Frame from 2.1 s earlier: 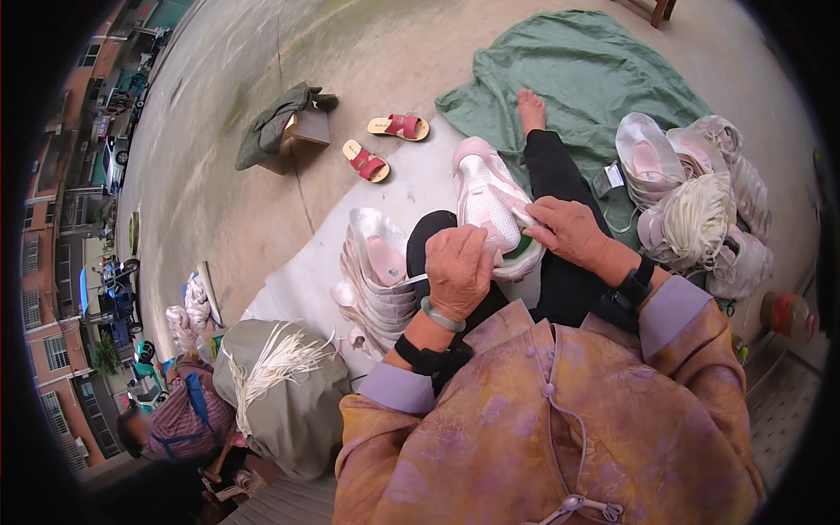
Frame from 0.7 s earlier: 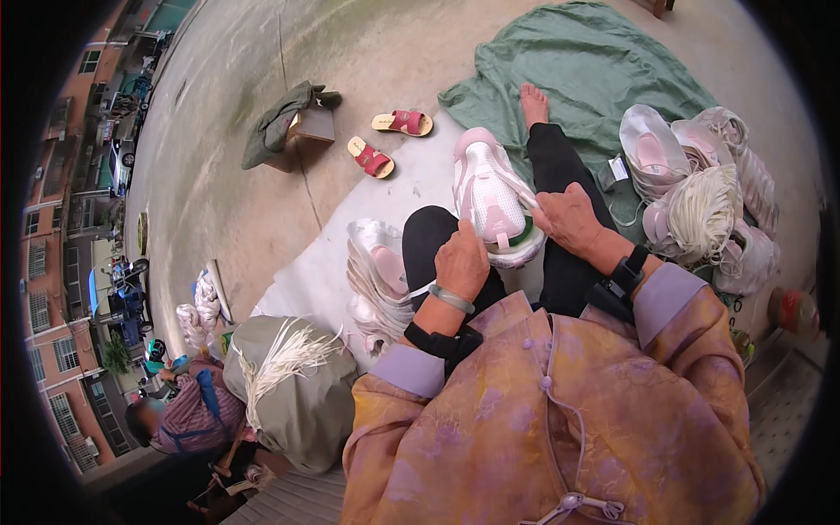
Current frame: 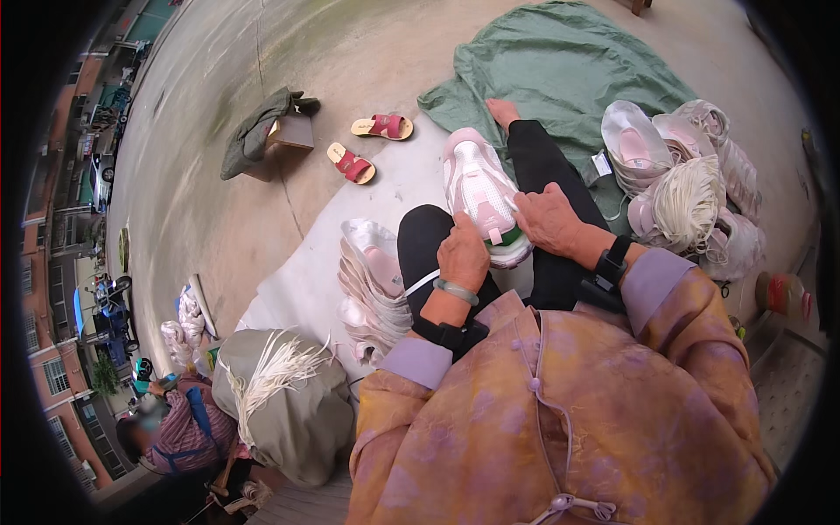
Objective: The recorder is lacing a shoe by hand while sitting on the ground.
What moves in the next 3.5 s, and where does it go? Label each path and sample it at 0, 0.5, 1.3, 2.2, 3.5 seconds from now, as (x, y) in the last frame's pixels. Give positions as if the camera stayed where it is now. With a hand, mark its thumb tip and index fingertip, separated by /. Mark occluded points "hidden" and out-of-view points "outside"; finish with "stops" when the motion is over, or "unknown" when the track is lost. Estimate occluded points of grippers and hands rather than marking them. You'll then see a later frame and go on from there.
white shoelace: (423, 281) (431, 276) (443, 269) hidden hidden
white shoelace: hidden hidden hidden (570, 244) (532, 201)
left hand: (473, 232)/(467, 227) (470, 239)/(463, 234) (454, 234)/(452, 237) (550, 243)/(559, 249) (485, 241)/(486, 249)
right hand: (519, 216)/(525, 212) (525, 229)/(531, 223) (671, 217)/(676, 215) (575, 249)/(577, 246) (586, 170)/(587, 174)

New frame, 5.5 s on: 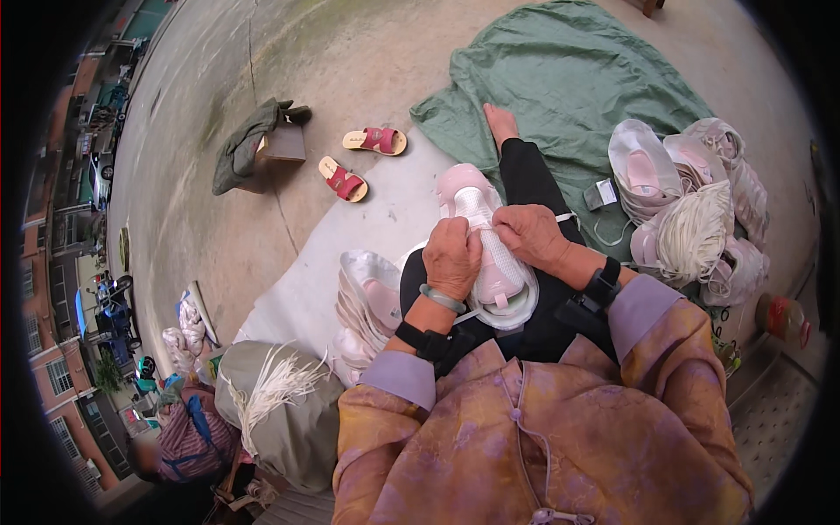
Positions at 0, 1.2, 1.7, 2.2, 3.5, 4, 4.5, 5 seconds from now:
white shoelace: (483, 227) (485, 232) (498, 233) (497, 220) (430, 250) (496, 229) (477, 233) (476, 270)
left hand: (473, 233)/(467, 229) (481, 241)/(469, 235) (492, 236)/(479, 233) (483, 229)/(476, 219) (334, 279)/(332, 283) (474, 252)/(473, 243) (338, 239)/(342, 238) (216, 276)/(218, 273)
right hand: (498, 229)/(498, 226) (504, 233)/(504, 231) (511, 232)/(513, 227) (509, 215)/(516, 214) (517, 221)/(502, 212) (519, 229)/(517, 225) (595, 209)/(596, 205) (763, 212)/(763, 209)

